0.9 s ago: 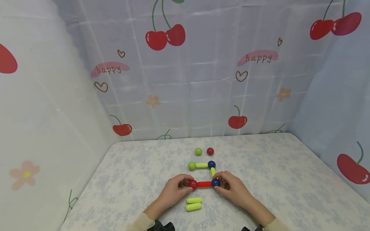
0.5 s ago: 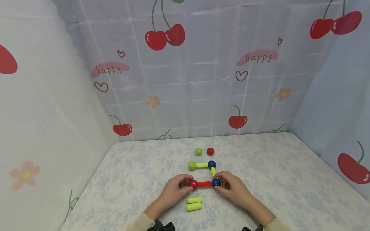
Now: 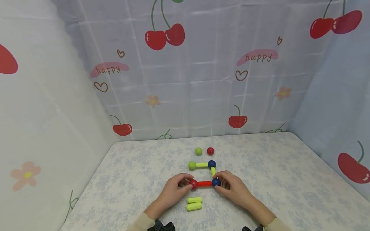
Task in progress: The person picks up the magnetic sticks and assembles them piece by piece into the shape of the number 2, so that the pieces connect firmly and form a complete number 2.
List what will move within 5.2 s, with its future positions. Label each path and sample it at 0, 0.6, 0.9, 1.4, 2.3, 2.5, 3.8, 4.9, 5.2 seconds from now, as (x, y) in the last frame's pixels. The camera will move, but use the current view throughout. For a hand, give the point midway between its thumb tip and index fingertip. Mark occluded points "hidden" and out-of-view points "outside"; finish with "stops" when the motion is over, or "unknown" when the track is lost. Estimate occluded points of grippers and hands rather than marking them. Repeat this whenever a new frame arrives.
lime green magnetic stick: (195, 200) (195, 200) (195, 200) (195, 200) (191, 191) (190, 189) (191, 188) (193, 190) (193, 190)
left hand: (195, 182) (193, 191) (194, 198) (194, 199) (190, 193) (189, 191) (193, 190) stops

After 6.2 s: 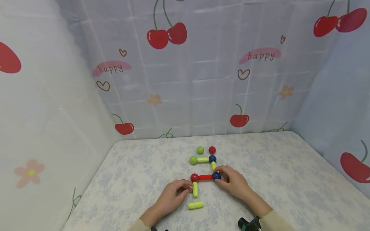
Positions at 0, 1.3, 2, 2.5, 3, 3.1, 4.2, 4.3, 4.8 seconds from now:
lime green magnetic ball: (200, 150) (200, 150) (200, 150) (199, 150) (199, 152) (199, 152) (186, 158) (185, 162) (189, 185)
left hand: (193, 188) (194, 150) (202, 146) (202, 150) (202, 150) (201, 150) (188, 156) (187, 159) (191, 183)

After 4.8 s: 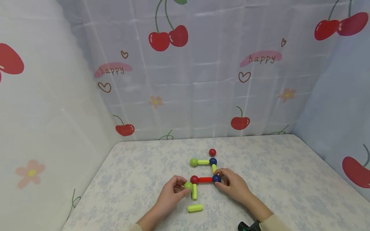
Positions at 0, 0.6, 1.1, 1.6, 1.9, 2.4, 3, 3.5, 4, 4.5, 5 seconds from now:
lime green magnetic ball: (188, 187) (192, 201) stops
left hand: (191, 185) (195, 198) stops
right hand: (215, 179) (216, 178) (216, 179) (208, 174) (197, 175) (196, 178) (196, 179) (196, 178) (197, 178) (197, 177) (201, 168)

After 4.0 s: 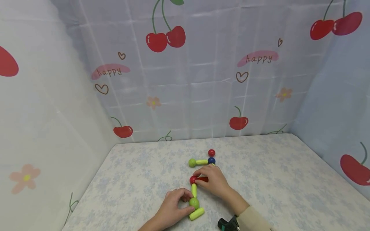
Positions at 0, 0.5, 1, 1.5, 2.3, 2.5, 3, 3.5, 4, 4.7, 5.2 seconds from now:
lime green magnetic stick: (197, 214) (197, 214) (197, 214) (197, 214) (197, 214) (197, 214) (196, 213) (197, 215) (202, 207) (209, 200) (208, 200)
right hand: (196, 179) (196, 178) (201, 169) (210, 169) (212, 191) (208, 197) (203, 211) (203, 213) (209, 207) (215, 201) (214, 201)

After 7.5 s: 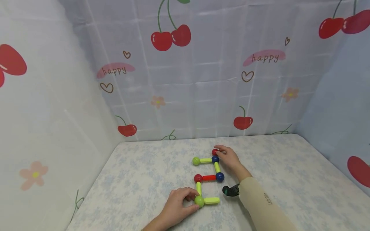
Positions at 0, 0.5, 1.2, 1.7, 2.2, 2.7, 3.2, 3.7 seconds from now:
red magnetic ball: (215, 152) (217, 153) (221, 154) (225, 159) (224, 173) (225, 194) (224, 198) hidden
right hand: (217, 149) (219, 152) (223, 151) (225, 156) (225, 171) (224, 191) (224, 196) unknown

